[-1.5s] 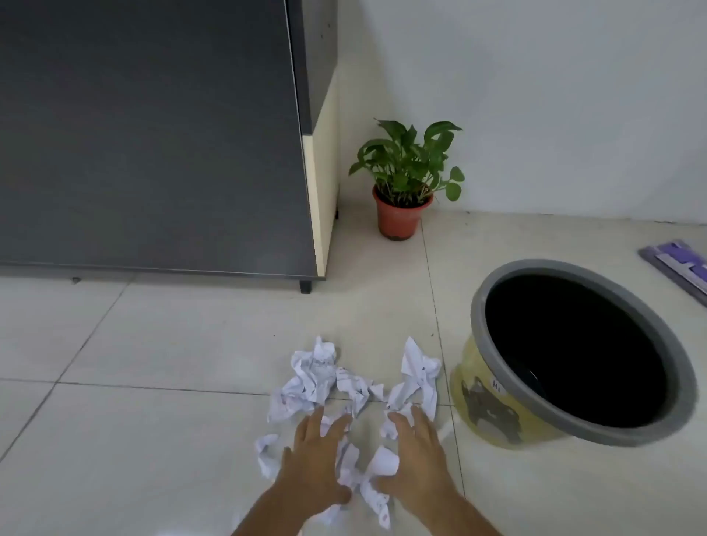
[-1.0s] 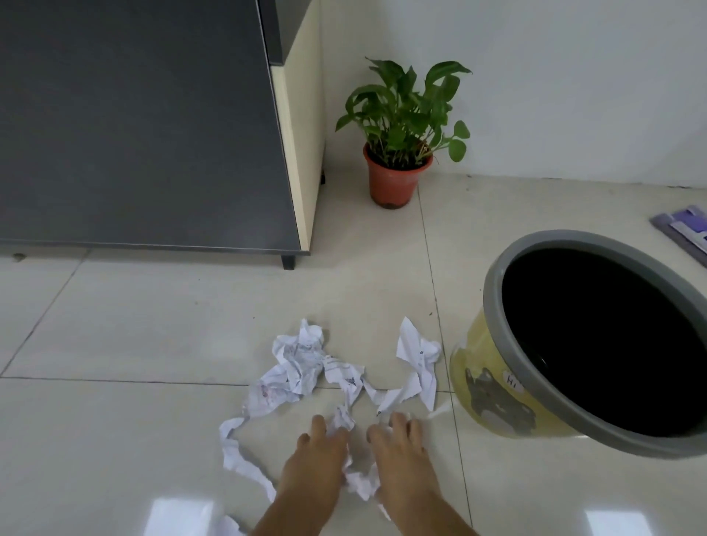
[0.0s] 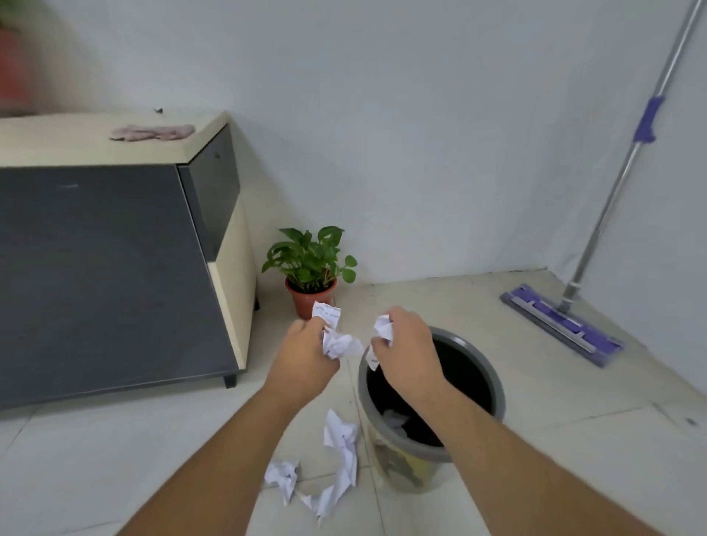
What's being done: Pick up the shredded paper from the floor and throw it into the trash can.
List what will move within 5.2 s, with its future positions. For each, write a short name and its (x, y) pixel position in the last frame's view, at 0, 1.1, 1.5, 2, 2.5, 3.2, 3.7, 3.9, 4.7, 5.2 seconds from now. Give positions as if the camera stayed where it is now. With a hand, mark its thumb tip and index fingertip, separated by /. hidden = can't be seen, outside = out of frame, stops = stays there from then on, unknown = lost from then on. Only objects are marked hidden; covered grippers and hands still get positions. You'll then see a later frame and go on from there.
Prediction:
long white paper strip: outside outside outside outside outside (260, 527) (343, 361) (407, 357) (395, 400) hidden
torn white paper piece: (340, 453) (340, 453) (340, 453) (340, 453) (333, 451) (321, 451) (374, 307) (437, 310) (419, 404) (419, 404)
left hand: (334, 350)/(332, 342) (412, 382)/(390, 329) outside/(209, 472) outside/(216, 534) outside/(232, 530) (267, 509)/(255, 501) (339, 346)/(324, 343) (402, 336)/(387, 332) (395, 361)/(374, 330) (257, 455)/(242, 398)
right hand: (387, 329)/(389, 317) (429, 333)/(448, 319) (274, 421)/(291, 389) (295, 505)/(320, 445) (320, 511)/(328, 440) (328, 457)/(322, 456) (388, 322)/(380, 324) (458, 324)/(449, 323) (426, 334)/(439, 324) (277, 388)/(289, 367)

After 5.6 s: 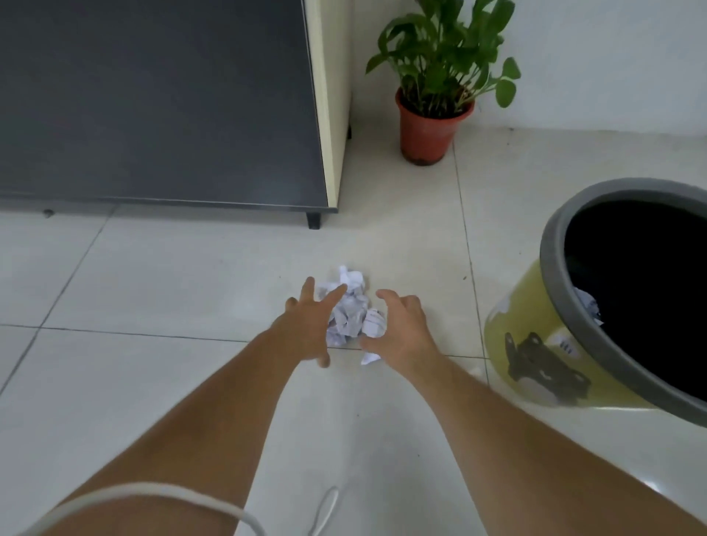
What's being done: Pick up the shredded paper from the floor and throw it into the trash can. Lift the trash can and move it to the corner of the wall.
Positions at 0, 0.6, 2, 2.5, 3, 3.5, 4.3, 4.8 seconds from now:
yellow trash can with gray rim: (613, 309) (613, 309) (613, 309) (613, 309) (613, 309) (632, 313) hidden hidden
large crumpled white paper clump: (350, 314) (364, 354) outside (619, 314) (619, 314) (619, 314) hidden hidden
left hand: (325, 366)/(342, 286) (356, 361)/(356, 348) outside outside (616, 244)/(553, 219) (563, 262)/(547, 242) unknown
right hand: (361, 342)/(377, 295) (373, 363)/(371, 337) outside outside outside outside unknown

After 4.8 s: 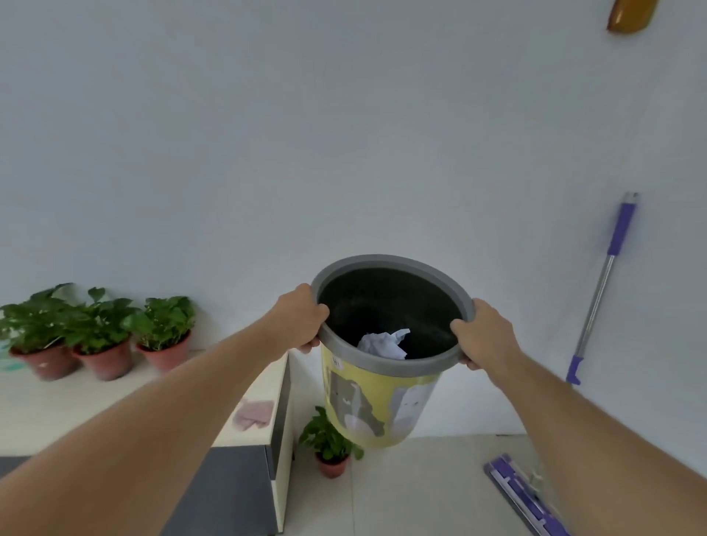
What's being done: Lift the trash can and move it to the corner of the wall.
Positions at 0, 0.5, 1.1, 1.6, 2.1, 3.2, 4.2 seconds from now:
yellow trash can with gray rim: (389, 351) (431, 306) (467, 308) (460, 276) (489, 254) (492, 259) (448, 459)
large crumpled white paper clump: (383, 345) (427, 297) (458, 301) (454, 279) (485, 260) (489, 270) (446, 466)
left hand: (322, 304)/(323, 301) (351, 255)/(354, 255) (394, 258)/(395, 257) (406, 235)/(406, 236) (443, 223)/(442, 225) (456, 240)/(454, 242) (423, 446)/(420, 443)
right hand: (461, 323)/(461, 310) (512, 261)/(515, 249) (540, 271)/(544, 258) (524, 255)/(530, 245) (545, 238)/(550, 231) (537, 252)/(540, 248) (476, 468)/(480, 458)

